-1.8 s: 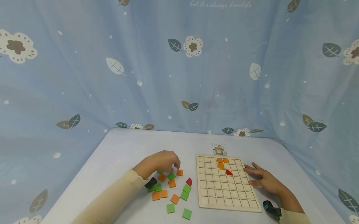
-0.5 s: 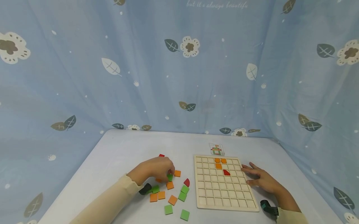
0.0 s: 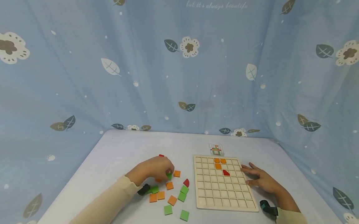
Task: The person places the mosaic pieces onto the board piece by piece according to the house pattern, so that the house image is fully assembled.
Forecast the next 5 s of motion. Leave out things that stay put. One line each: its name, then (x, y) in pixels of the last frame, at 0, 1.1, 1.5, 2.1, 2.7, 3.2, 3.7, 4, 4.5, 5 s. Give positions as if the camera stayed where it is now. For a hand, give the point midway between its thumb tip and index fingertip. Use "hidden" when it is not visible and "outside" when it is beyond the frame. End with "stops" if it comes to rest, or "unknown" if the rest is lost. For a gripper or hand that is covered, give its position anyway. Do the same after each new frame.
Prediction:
green square tile: (169, 176) (196, 167) (205, 168) (216, 170) (219, 170) stops
left hand: (169, 180) (195, 171) (205, 171) (216, 173) (219, 174) (221, 175) (220, 176) (220, 176) (217, 173) (205, 173)

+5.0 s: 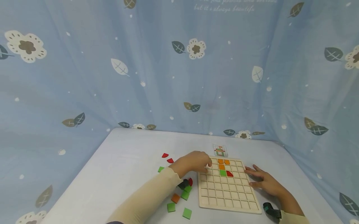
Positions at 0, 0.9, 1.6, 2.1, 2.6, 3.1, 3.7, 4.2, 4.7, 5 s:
green square tile: (188, 189) (188, 189) (188, 189) (189, 190) (189, 190) (190, 190) (200, 179) (211, 173) (216, 172) (216, 171)
green square tile: (185, 195) (185, 195) (185, 195) (185, 198) (181, 204) stops
left hand: (209, 173) (195, 183) (187, 191) (188, 194) (187, 196) (188, 195) (200, 185) (211, 179) (217, 176) (217, 176)

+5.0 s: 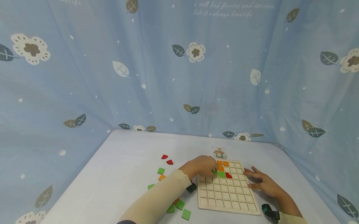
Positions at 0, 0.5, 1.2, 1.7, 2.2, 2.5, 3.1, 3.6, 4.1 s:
left hand: (216, 177) (217, 177) (216, 178) (205, 175) (191, 183) (189, 185) (186, 186) (188, 185) (189, 184)

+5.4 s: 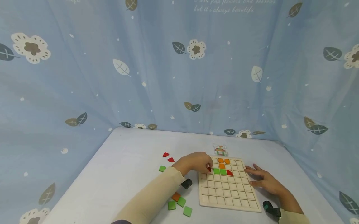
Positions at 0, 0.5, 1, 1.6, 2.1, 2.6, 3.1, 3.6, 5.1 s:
left hand: (208, 173) (210, 173) (212, 174) (211, 174) (210, 173) (197, 166) (177, 162) (171, 160) (176, 164)

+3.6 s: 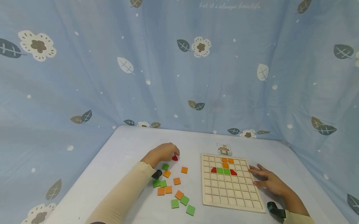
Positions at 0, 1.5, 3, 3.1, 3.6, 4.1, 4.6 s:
red quarter-circle tile: (175, 158) (181, 161) (207, 164) (210, 165) (223, 169) (233, 173) (240, 176)
left hand: (174, 158) (179, 163) (206, 168) (209, 169) (222, 173) (233, 178) (239, 181)

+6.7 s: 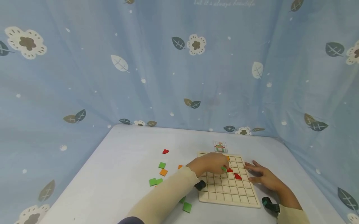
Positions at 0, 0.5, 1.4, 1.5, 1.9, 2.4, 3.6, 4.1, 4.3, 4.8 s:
orange square tile: (181, 167) hidden hidden hidden (181, 168) (182, 169) (201, 168) (214, 169) (218, 171) (225, 173)
left hand: (226, 173) (210, 172) (187, 169) (186, 169) (181, 171) (180, 172) (202, 172) (215, 174) (219, 175) (227, 178)

